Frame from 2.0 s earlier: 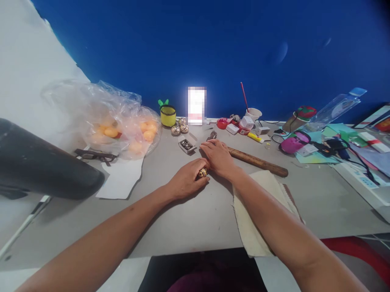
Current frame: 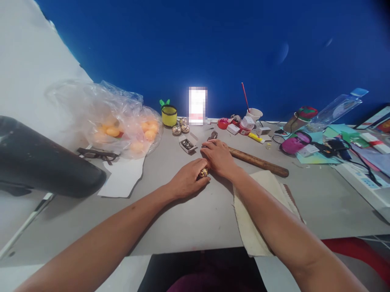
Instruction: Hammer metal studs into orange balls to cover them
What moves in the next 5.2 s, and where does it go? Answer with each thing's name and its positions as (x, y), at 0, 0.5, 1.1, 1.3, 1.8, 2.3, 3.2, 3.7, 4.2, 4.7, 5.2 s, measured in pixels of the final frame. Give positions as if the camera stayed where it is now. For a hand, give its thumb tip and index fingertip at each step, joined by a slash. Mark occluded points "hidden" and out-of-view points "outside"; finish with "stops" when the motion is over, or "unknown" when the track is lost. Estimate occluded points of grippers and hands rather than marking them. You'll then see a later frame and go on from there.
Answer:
metal-studded orange ball: (203, 173) (203, 173) (204, 174) (203, 172) (199, 171) (198, 170) (199, 170) (198, 171) (199, 171) (199, 170) (193, 162)
left hand: (207, 178)/(209, 174) (208, 179)/(208, 175) (207, 180)/(209, 176) (206, 179)/(209, 174) (202, 176)/(204, 173) (204, 175)/(203, 174) (204, 176)/(204, 174) (204, 176)/(203, 174) (204, 176)/(204, 173) (204, 176)/(203, 173) (200, 170)/(200, 165)
right hand: (202, 157)/(201, 154) (202, 156)/(200, 150) (202, 158)/(202, 155) (202, 159)/(202, 154) (202, 156)/(200, 152) (200, 148)/(198, 149) (189, 140)/(188, 142) (190, 141)/(188, 142) (189, 142)/(187, 142) (189, 140)/(187, 141) (193, 147)/(199, 151)

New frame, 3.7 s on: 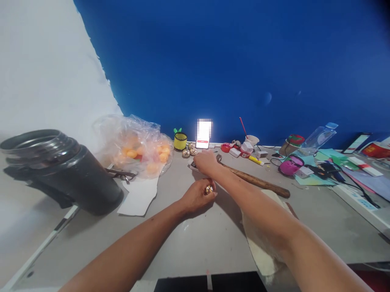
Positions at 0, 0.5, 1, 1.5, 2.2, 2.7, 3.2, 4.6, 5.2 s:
metal-studded orange ball: (208, 190) (209, 190) (209, 189) (204, 181) (204, 179) (204, 176) (204, 174) (204, 183) (202, 181)
small metal stud: hidden hidden hidden (206, 169) (214, 173) (213, 176) (214, 174) (210, 179) (209, 181)
left hand: (214, 195)/(213, 193) (214, 195)/(213, 192) (214, 195)/(213, 192) (211, 189)/(210, 184) (211, 185)/(211, 176) (208, 183)/(207, 171) (211, 177)/(206, 170) (213, 189)/(210, 179) (212, 185)/(206, 180)
right hand: (199, 163)/(197, 163) (198, 163)/(197, 163) (198, 162)/(196, 162) (204, 168)/(209, 171) (214, 170)/(215, 176) (215, 175)/(215, 176) (216, 174)/(215, 176) (212, 180)/(212, 180) (210, 182)/(210, 181)

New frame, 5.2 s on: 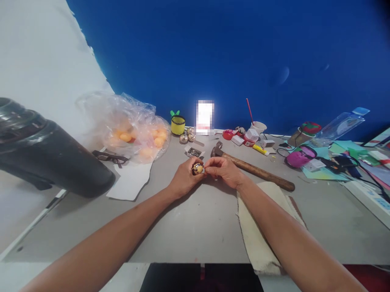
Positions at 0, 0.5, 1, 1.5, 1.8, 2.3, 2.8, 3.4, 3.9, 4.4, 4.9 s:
left hand: (207, 174)/(202, 167) (204, 177)/(201, 172) (202, 175)/(199, 176) (200, 176)/(198, 176) (197, 176)/(198, 174) (196, 173)/(197, 172) (200, 174)/(199, 174) (203, 174)/(201, 168) (201, 171)/(202, 157) (202, 170)/(203, 162) (200, 164)/(202, 163)
right hand: (205, 171)/(205, 170) (201, 175)/(202, 174) (198, 176)/(201, 175) (197, 175)/(201, 176) (198, 174)/(200, 175) (200, 171)/(201, 173) (196, 168)/(204, 172) (196, 169)/(204, 174) (199, 166)/(203, 165) (204, 171)/(198, 161) (203, 170)/(195, 159)

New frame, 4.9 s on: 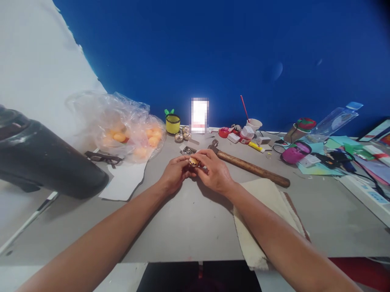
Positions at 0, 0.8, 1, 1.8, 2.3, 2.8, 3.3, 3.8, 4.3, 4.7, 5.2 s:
wooden-handled claw hammer: (248, 166) (248, 166) (248, 166) (247, 166) (246, 167) (247, 166) (239, 164) stops
left hand: (195, 162)/(196, 161) (199, 167)/(200, 163) (199, 163)/(198, 163) (200, 168)/(198, 158) (200, 172)/(198, 160) (201, 175)/(200, 164) (199, 174)/(198, 165) (198, 171)/(196, 166) (199, 170)/(195, 165) (200, 170)/(196, 163) (195, 172)/(196, 161)
right hand: (198, 169)/(189, 157) (197, 166)/(196, 157) (199, 164)/(198, 155) (218, 155)/(220, 153) (213, 154)/(215, 153) (210, 156)/(217, 156) (205, 157)/(212, 155) (203, 160)/(209, 157) (203, 160)/(210, 158) (205, 156)/(213, 155) (206, 156)/(213, 156)

